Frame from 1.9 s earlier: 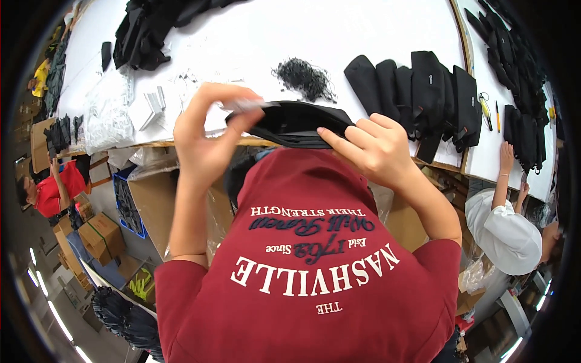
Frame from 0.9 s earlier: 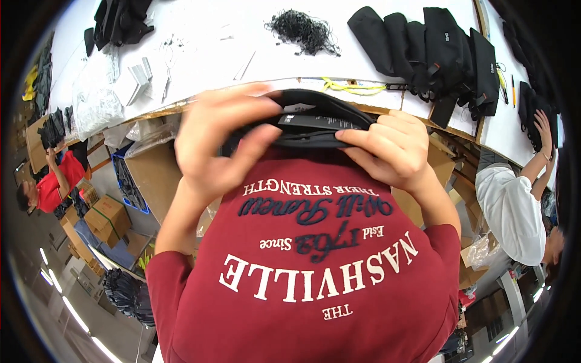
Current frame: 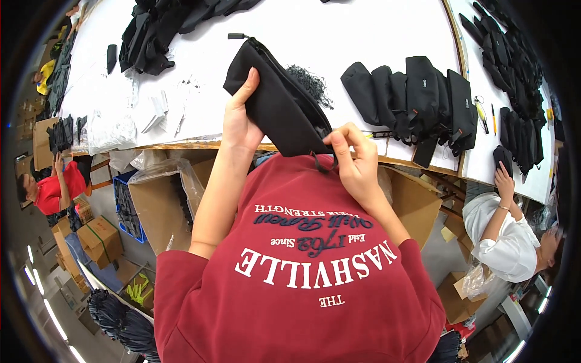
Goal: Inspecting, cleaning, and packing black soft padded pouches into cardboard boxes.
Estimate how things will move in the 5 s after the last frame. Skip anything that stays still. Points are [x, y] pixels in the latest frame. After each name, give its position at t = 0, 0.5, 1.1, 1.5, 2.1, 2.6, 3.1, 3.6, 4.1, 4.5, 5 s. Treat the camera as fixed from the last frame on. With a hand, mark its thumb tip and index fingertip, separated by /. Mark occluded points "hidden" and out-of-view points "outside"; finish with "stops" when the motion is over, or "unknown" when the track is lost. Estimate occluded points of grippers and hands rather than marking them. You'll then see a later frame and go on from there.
black padded zipper pouch: [280, 102] [305, 143] [310, 142] [308, 147] [294, 124] [287, 140] [274, 119] [303, 122] [301, 134] [289, 137] [281, 99]
left hand: [248, 72]/[266, 69] [305, 99]/[318, 96] [331, 87]/[339, 93] [329, 87]/[334, 93] [293, 55]/[304, 61] [258, 92]/[307, 101] [266, 125]/[279, 119] [296, 149]/[295, 117] [269, 128]/[298, 119] [303, 66]/[318, 71] [275, 28]/[288, 26]
right hand: [327, 136]/[328, 147] [335, 92]/[337, 76] [355, 101]/[358, 93] [350, 113]/[353, 108] [309, 179]/[307, 174] [306, 172]/[304, 167] [318, 165]/[317, 154] [347, 120]/[349, 113] [348, 107]/[349, 100] [316, 111]/[316, 102] [300, 170]/[299, 161]

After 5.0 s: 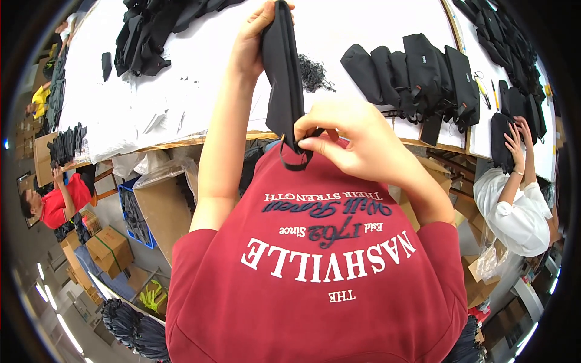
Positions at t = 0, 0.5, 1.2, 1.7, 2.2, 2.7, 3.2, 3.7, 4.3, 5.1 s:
black padded zipper pouch: [283, 77] [292, 95] [292, 126] [299, 115] [302, 131] [283, 92] [287, 86] [292, 84] [300, 104] [285, 103]
left hand: [270, 11]/[283, 10] [256, 51]/[294, 64] [303, 126]/[299, 110] [285, 117]/[273, 103] [300, 46]/[317, 58] [256, 2]/[286, 29] [259, 3]/[284, 27] [227, 37]/[254, 42] [327, 112]/[319, 101] [243, 70]/[240, 75]
right hand: [310, 146]/[308, 136] [327, 126]/[328, 119] [316, 113]/[321, 110] [344, 96]/[350, 95] [320, 68]/[321, 62] [307, 137]/[308, 128] [316, 143]/[315, 136] [324, 135]/[338, 86] [328, 122]/[332, 111] [326, 134]/[325, 116]

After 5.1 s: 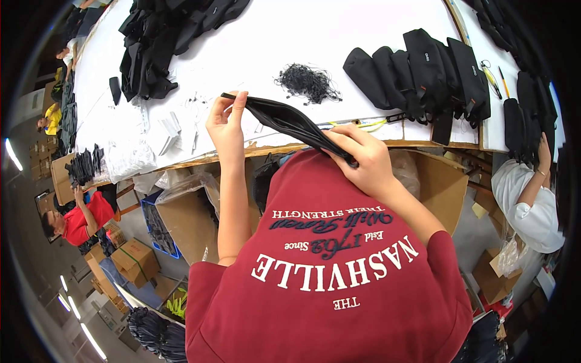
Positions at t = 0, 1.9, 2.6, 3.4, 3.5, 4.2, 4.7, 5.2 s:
black padded zipper pouch: [289, 123] [298, 127] [287, 117] [289, 122] [286, 118] [303, 129] [318, 134] [462, 69]
left hand: [244, 94]/[243, 98] [283, 53]/[302, 56] [267, 47]/[289, 48] [277, 62]/[288, 62] [272, 61]/[284, 61] [266, 129]/[258, 116] [275, 136]/[278, 124] [257, 121]/[244, 110]
right hand: [332, 150]/[329, 133] [326, 140]/[324, 132] [314, 179]/[314, 172] [315, 164]/[314, 159] [314, 167]/[312, 162] [353, 115]/[339, 122] [353, 126]/[348, 116] [467, 86]/[482, 84]

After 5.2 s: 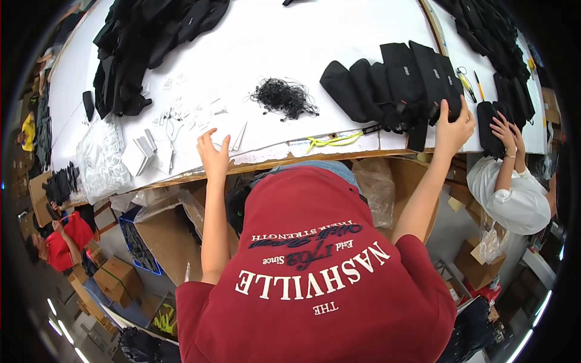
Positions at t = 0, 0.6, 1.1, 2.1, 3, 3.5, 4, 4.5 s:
black padded zipper pouch: [438, 82] [416, 74] stops
black padded zipper pouch: hidden hidden hidden hidden hidden [155, 97] [175, 103] [157, 101]
black padded zipper pouch: hidden hidden hidden hidden hidden [225, 75] [219, 98] [219, 98]
black padded zipper pouch: hidden hidden hidden hidden hidden [170, 99] [204, 150] [204, 150]
dark gray hang tag: hidden [214, 132] [208, 120] [204, 151] [223, 104] [250, 111] [269, 126] [270, 126]
thin black tag string: hidden hidden [256, 79] [213, 124] hidden hidden hidden hidden
left hand: [232, 138]/[219, 128] [214, 139]/[203, 137] [215, 121]/[207, 112] [197, 126]/[209, 129] [126, 97]/[114, 86] [202, 106]/[202, 77] [201, 120]/[197, 103] [137, 103]/[141, 98]
right hand: [442, 98]/[456, 95] [295, 80]/[300, 78] [262, 75]/[268, 74] [213, 128]/[217, 123] [232, 95]/[236, 99] [263, 103]/[266, 108] [283, 124]/[285, 128] [284, 124]/[284, 128]

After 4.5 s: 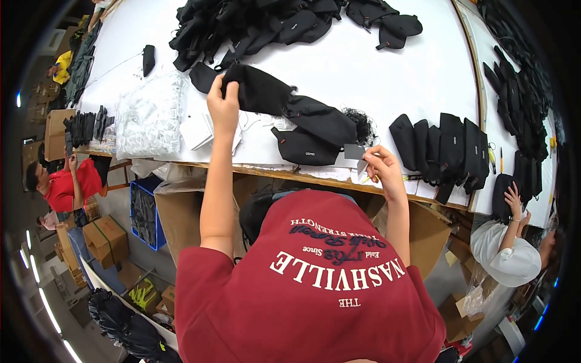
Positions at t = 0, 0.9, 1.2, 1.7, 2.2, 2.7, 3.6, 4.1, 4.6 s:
black padded zipper pouch: [259, 90] [313, 103] [325, 119] [325, 119] [325, 119] [325, 119] [325, 119] [339, 140] [329, 145]
dark gray hang tag: [354, 152] [355, 139] [333, 134] [328, 144] [322, 139] [343, 151] [358, 169] hidden hidden
thin black tag string: hidden hidden hidden hidden [320, 132] [341, 137] [358, 152] hidden hidden
left hand: [236, 82]/[239, 79] [338, 122]/[339, 118] [327, 137]/[321, 134] [323, 145]/[323, 140] [310, 137]/[311, 138] [335, 141]/[333, 142] [350, 159]/[349, 156] [325, 143]/[333, 126] [319, 166]/[318, 158]
right hand: [367, 155]/[365, 158] [364, 135]/[365, 137] [338, 132]/[338, 132] [331, 148]/[331, 143] [339, 136]/[339, 132] [347, 137]/[345, 140] [361, 132]/[353, 139] [346, 124]/[333, 121] [330, 136]/[337, 135]

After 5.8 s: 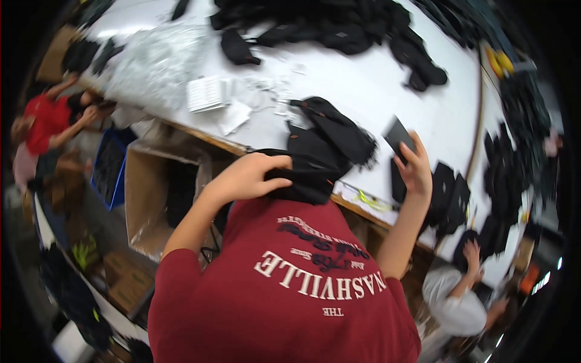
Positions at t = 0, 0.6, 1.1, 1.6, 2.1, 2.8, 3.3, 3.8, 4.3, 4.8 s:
black padded zipper pouch: [301, 177] [299, 159] [315, 161] [306, 145] [316, 132] [314, 113] [318, 151] [309, 131] [321, 129] [344, 172]
dark gray hang tag: [399, 138] [372, 123] [317, 142] hidden hidden hidden hidden hidden hidden hidden
left hand: [289, 183]/[285, 172] [284, 174]/[281, 161] [299, 164]/[307, 154] [287, 85]/[285, 75] [286, 84]/[285, 75] [300, 94]/[306, 81] [336, 95]/[349, 102] [329, 65]/[331, 85] [303, 66]/[314, 74] [299, 155]/[312, 125]
right hand: [403, 148]/[404, 136] [387, 115]/[374, 119] [318, 150]/[329, 161] [318, 166]/[323, 156] [326, 157]/[329, 151] [332, 144]/[339, 140] [361, 110]/[366, 103] [320, 159]/[323, 154] [338, 158]/[345, 144] [372, 182]/[357, 162]

